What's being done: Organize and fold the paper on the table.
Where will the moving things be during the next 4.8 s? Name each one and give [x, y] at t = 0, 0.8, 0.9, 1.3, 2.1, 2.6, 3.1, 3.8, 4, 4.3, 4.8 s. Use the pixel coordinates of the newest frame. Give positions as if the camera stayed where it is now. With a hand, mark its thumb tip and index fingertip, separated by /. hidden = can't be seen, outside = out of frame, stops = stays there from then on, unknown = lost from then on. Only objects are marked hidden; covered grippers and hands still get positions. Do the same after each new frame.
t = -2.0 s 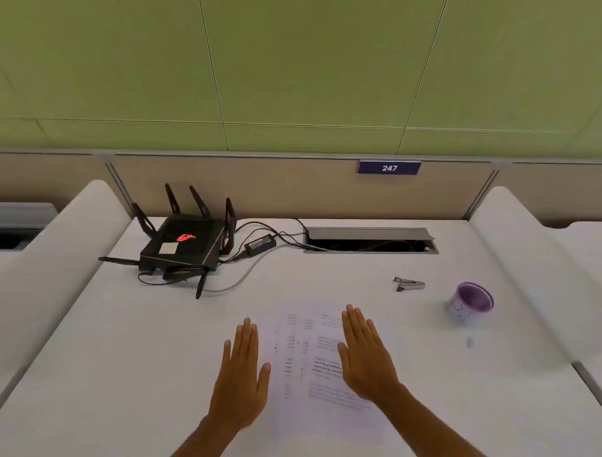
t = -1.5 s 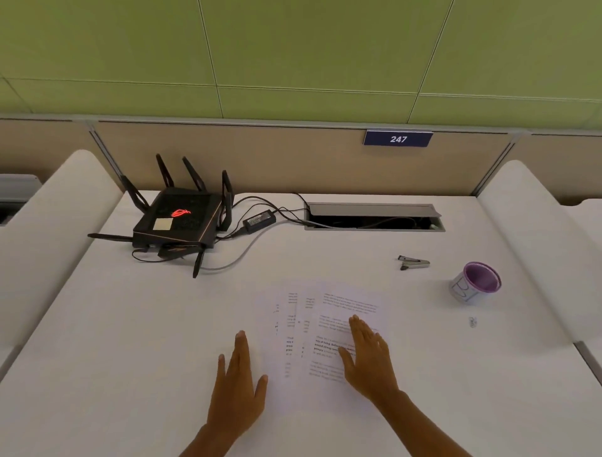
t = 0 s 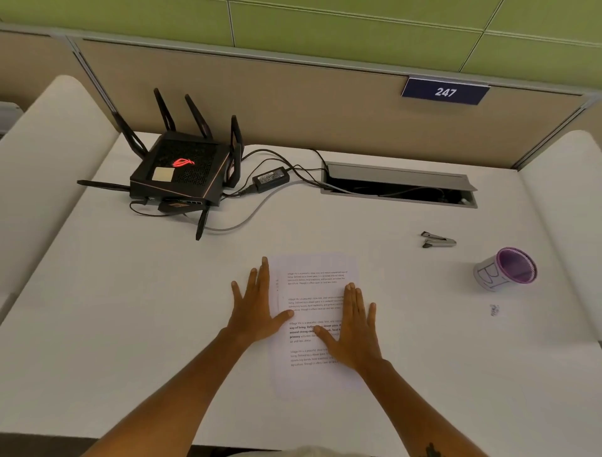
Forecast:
stack of printed paper sheets: [314, 323] [315, 324] [316, 321] [321, 302] [328, 270] [336, 282] [293, 253] [312, 278] [316, 265] [322, 280] [306, 299]
left hand: [296, 308]/[262, 259] [296, 310]/[265, 279] [294, 311]/[273, 285] [298, 288]/[286, 266] [298, 278]/[282, 259] [292, 286]/[288, 276] [270, 279]/[260, 258] [251, 272]/[244, 258] [254, 268]/[245, 260] [272, 297]/[262, 284] [256, 301]/[248, 291]
right hand: [316, 325]/[350, 287] [317, 326]/[352, 287] [325, 319]/[363, 284] [355, 288]/[363, 275] [349, 289]/[365, 270] [347, 300]/[353, 285] [355, 302]/[348, 295] [364, 278]/[363, 270] [372, 277]/[376, 269] [359, 304]/[367, 294] [359, 317]/[359, 314]

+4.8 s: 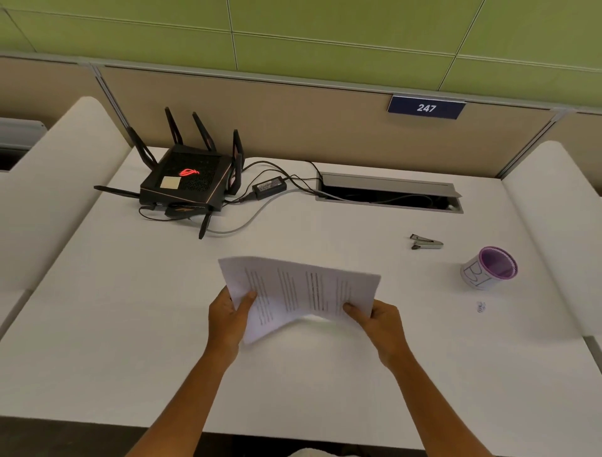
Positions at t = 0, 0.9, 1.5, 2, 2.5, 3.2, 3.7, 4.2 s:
stack of printed paper sheets: [299, 290] [320, 269] [323, 275] [312, 269] [282, 257] [300, 275] [309, 283] [304, 274]
left hand: [252, 292]/[246, 283] [270, 284]/[259, 269] [298, 277]/[289, 265] [283, 274]/[283, 273] [272, 281]/[261, 265] [253, 278]/[246, 266] [257, 297]/[255, 288] [246, 286]/[228, 265]
right hand: [347, 306]/[348, 303] [340, 273]/[346, 262] [344, 284]/[346, 281] [341, 297]/[341, 288] [328, 287]/[329, 278] [353, 284]/[351, 275] [350, 302]/[349, 293] [360, 263]/[354, 257]

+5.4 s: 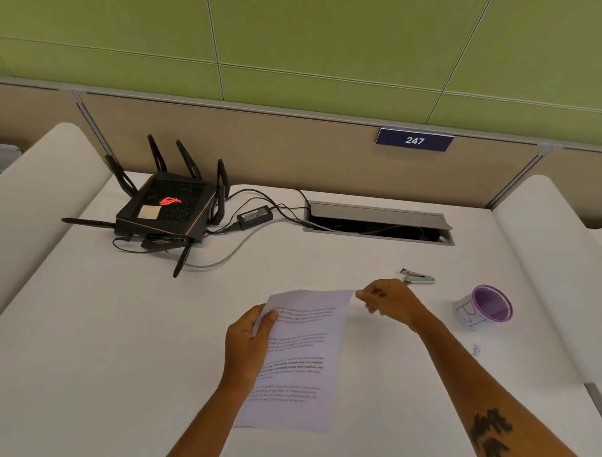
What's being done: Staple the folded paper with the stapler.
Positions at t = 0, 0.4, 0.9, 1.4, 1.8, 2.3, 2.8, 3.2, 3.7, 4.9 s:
stack of printed paper sheets: [296, 358] [307, 358] [308, 361] [299, 367] [291, 380] [285, 388] [283, 389] [281, 391] [276, 391] [275, 387]
small metal stapler: [417, 277] [410, 276] [399, 282] [352, 278] [306, 291] [283, 304] [275, 309] [275, 309] [274, 311] [299, 276]
left hand: [272, 311]/[277, 309] [279, 313]/[279, 309] [280, 312]/[284, 310] [273, 314]/[279, 311] [269, 319]/[274, 317] [269, 322]/[273, 325] [268, 321]/[271, 322] [266, 323]/[270, 325] [266, 322]/[269, 319] [260, 321]/[263, 319]
right hand: [357, 294]/[363, 300] [412, 290]/[412, 265] [401, 290]/[403, 280] [346, 273]/[341, 270] [296, 304]/[294, 284] [276, 319]/[272, 295] [270, 319]/[267, 299] [271, 321]/[270, 304] [274, 315]/[270, 306] [293, 287]/[291, 264]

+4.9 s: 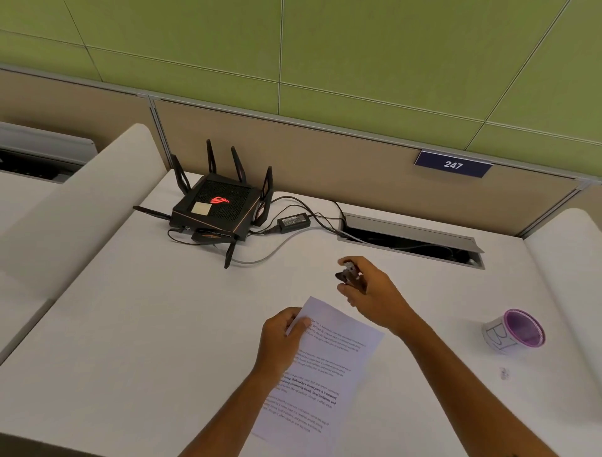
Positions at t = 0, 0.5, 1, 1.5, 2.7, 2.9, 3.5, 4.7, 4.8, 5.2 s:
stack of printed paper sheets: [318, 377] [317, 367] [343, 338] [374, 340] [347, 358] [359, 340] [353, 331] [332, 297] [333, 296] [324, 287]
small metal stapler: [351, 276] [353, 328] [359, 344] [397, 339] [453, 322] [442, 322] [389, 326] [387, 308] [383, 303] [370, 295]
left hand: [307, 315]/[309, 314] [315, 309]/[317, 301] [329, 301]/[328, 278] [353, 311]/[347, 272] [292, 288]/[262, 261] [354, 338]/[330, 288] [359, 338]/[357, 300] [309, 288]/[307, 266] [310, 286]/[306, 263] [308, 285]/[295, 258]
right hand: [341, 287]/[341, 266] [329, 327]/[342, 311] [329, 331]/[351, 299] [378, 314]/[384, 297] [419, 295]/[417, 289] [416, 295]/[413, 284] [365, 306]/[371, 283] [367, 306]/[369, 309] [365, 303]/[367, 304] [356, 296]/[362, 293]

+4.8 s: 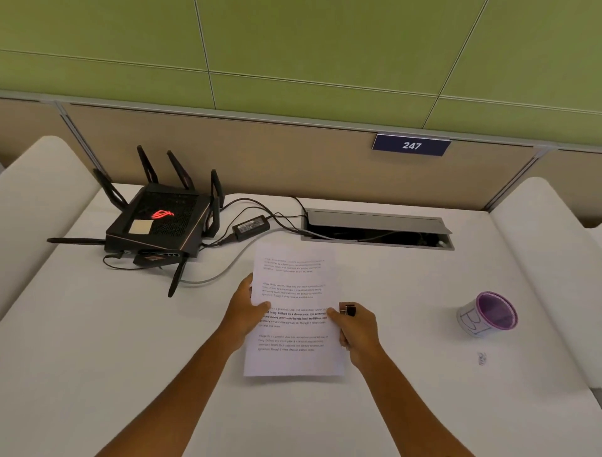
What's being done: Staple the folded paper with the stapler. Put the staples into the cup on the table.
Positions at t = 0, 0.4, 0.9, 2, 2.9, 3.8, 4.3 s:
stack of printed paper sheets: [295, 310] [288, 297] stops
small metal stapler: [350, 310] [339, 300] [336, 294] [368, 282] [391, 267] [401, 269] [401, 269]
left hand: [269, 302]/[263, 276] [271, 296]/[254, 269] [278, 292]/[251, 262] [282, 304]/[255, 279] [288, 333]/[261, 312] [367, 359]/[342, 320] [424, 367]/[403, 324]
right hand: [331, 313]/[334, 313] [324, 301]/[330, 298] [325, 295]/[331, 293] [362, 290]/[367, 273] [400, 273]/[388, 259] [415, 319]/[428, 292] [469, 368]/[483, 341]

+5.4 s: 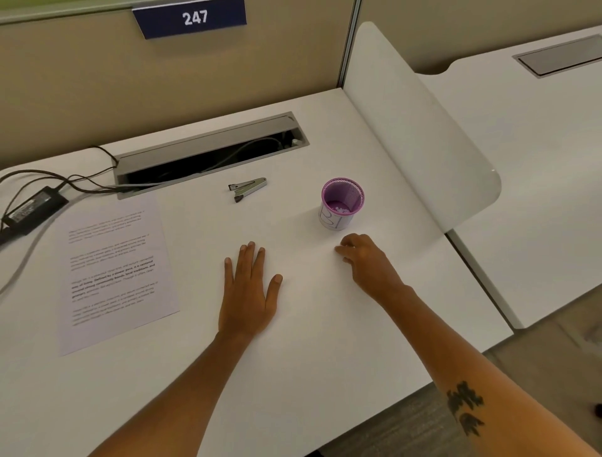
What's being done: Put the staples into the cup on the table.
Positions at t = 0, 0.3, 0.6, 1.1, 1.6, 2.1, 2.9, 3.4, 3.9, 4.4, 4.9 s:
small clump of staples: hidden hidden hidden [358, 244] [360, 188] [350, 183] [338, 206] stops
right hand: [352, 260]/[339, 249] [360, 260]/[347, 257] [357, 263]/[346, 259] [359, 246]/[357, 237] [361, 191]/[363, 181] [359, 185]/[350, 182] [370, 247]/[362, 241] [359, 256]/[353, 249] [353, 254]/[344, 243] [354, 245]/[343, 237] [351, 252]/[340, 250]

